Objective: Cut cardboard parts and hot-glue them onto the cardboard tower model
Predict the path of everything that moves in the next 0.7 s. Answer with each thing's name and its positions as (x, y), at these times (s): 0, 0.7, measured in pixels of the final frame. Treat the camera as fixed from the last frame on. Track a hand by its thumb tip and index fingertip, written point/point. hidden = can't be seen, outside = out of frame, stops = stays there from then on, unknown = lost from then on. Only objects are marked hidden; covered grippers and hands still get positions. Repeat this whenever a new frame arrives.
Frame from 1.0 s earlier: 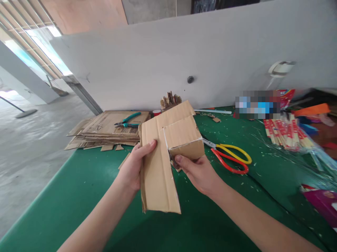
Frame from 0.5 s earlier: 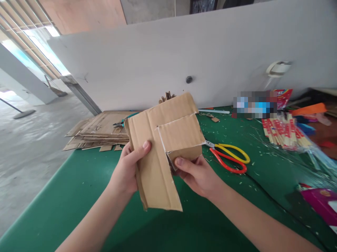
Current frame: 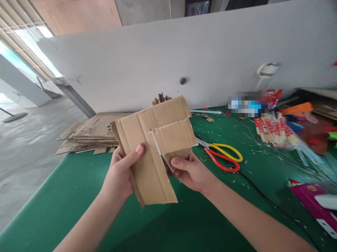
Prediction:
large notched cardboard sheet with SF print: (147, 148) (154, 153)
right hand: (171, 161)/(167, 151) (172, 156)/(172, 156)

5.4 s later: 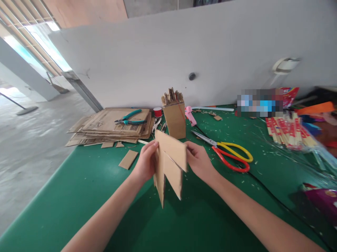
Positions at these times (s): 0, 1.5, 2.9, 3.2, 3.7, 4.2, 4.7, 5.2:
large notched cardboard sheet with SF print: (166, 161) (179, 191) (171, 194) (169, 195) (161, 156) (164, 154) (166, 151) (167, 152)
left hand: (160, 142)/(162, 146) (178, 157)/(176, 162) (177, 159)/(174, 165) (176, 159)/(174, 166) (150, 138)/(149, 141) (166, 145)/(164, 142) stops
right hand: (180, 146)/(178, 152) (177, 164)/(176, 163) (176, 166)/(175, 166) (177, 168)/(175, 168) (178, 182)/(167, 162) (184, 145)/(180, 143) (182, 148)/(179, 142) (182, 149)/(178, 143)

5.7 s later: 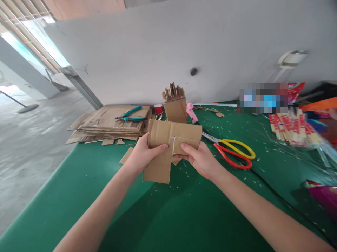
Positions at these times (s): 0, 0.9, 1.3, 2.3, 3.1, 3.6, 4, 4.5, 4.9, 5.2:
large notched cardboard sheet with SF print: (167, 146) (155, 131) (155, 131) (165, 136) (167, 137) (169, 139) stops
large scissors with red and yellow handles: (225, 147) (222, 153) (218, 160) (205, 161) (207, 163) (207, 164) (207, 163) (206, 164) (206, 166) (206, 167)
left hand: (168, 144)/(163, 135) (155, 131)/(151, 126) (153, 131)/(149, 127) (166, 142)/(165, 135) (168, 144)/(166, 137) (169, 145)/(166, 137) (170, 146)/(168, 137) (171, 147)/(169, 138) stops
right hand: (182, 143)/(176, 134) (217, 160)/(219, 157) (213, 172)/(211, 166) (198, 171)/(207, 160) (197, 170)/(206, 164) (199, 168)/(206, 168) (199, 172)/(206, 165) (196, 171)/(205, 161) (197, 177)/(205, 162) (196, 173)/(204, 162)

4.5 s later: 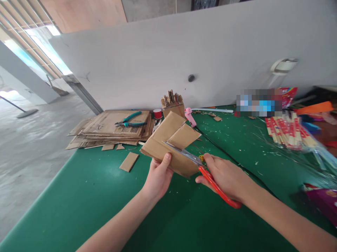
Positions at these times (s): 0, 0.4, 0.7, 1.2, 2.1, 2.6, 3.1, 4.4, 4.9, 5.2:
large notched cardboard sheet with SF print: (168, 145) (170, 145) (170, 147) (171, 146) (172, 144) (157, 146) (172, 163) (161, 154) (159, 156) (146, 189)
large scissors with red and yellow handles: (205, 169) (205, 171) (205, 172) (204, 171) (208, 172) (233, 157) (239, 159) (230, 154) (229, 155) (225, 152)
left hand: (170, 153)/(168, 144) (172, 154)/(170, 145) (172, 155)/(170, 145) (172, 155)/(169, 146) (168, 150)/(167, 143) (156, 144)/(152, 139) (172, 154)/(168, 149) (159, 148)/(156, 144) (151, 150)/(149, 144) (143, 173)/(142, 154)
right hand: (196, 176)/(204, 166) (196, 182)/(204, 167) (195, 178)/(203, 167) (195, 182)/(203, 166) (200, 183)/(206, 169) (231, 158)/(238, 156) (188, 155)/(182, 144) (240, 161)/(234, 151) (229, 158)/(234, 152) (223, 156)/(223, 154)

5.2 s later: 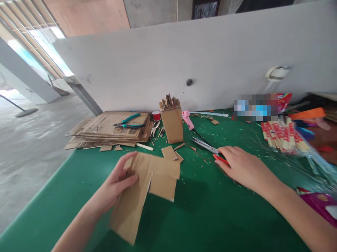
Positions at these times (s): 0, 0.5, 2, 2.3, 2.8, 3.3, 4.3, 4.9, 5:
large notched cardboard sheet with SF print: (141, 190) (143, 217) (160, 191) (160, 163) stops
slim metal craft knife: hidden hidden (199, 168) (187, 168) (181, 173) (177, 172) (177, 172) (177, 176) (177, 175)
left hand: (139, 174)/(139, 156) (132, 196)/(134, 193) (159, 180)/(158, 165) (157, 179)/(154, 189) (158, 178)/(158, 184) (159, 176)/(160, 177) (163, 176)/(162, 176) (162, 175)/(162, 179) (162, 176)/(162, 179)
right hand: (218, 159)/(218, 157) (155, 144)/(156, 136) (201, 176)/(209, 190) (195, 189)/(190, 175) (192, 191)/(188, 181) (193, 196)/(184, 178) (193, 196)/(183, 177) (191, 199)/(183, 185) (191, 199)/(183, 185)

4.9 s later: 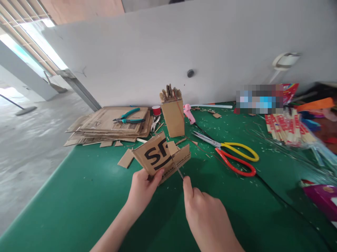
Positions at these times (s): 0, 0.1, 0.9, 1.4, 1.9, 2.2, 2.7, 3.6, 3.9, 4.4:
large notched cardboard sheet with SF print: (159, 157) (159, 157) (159, 160) (159, 159) (128, 146) (127, 170) (107, 167) stops
slim metal craft knife: (178, 169) (178, 168) (179, 170) (180, 170) (193, 158) (192, 155) (199, 152) stops
left hand: (162, 169)/(162, 172) (162, 170)/(162, 172) (163, 174)/(163, 178) (163, 173)/(162, 179) (137, 160)/(137, 159) (109, 178)/(117, 164) (113, 173)/(110, 169) (181, 180)/(186, 179) (180, 180)/(185, 180) (178, 177)/(182, 166)
right hand: (193, 192)/(184, 178) (193, 192)/(184, 178) (193, 193)/(185, 177) (199, 197)/(186, 178) (200, 167)/(197, 161) (199, 163)/(202, 171) (206, 161)/(204, 151) (188, 178)/(183, 179) (188, 178)/(184, 181) (194, 175)/(193, 180)

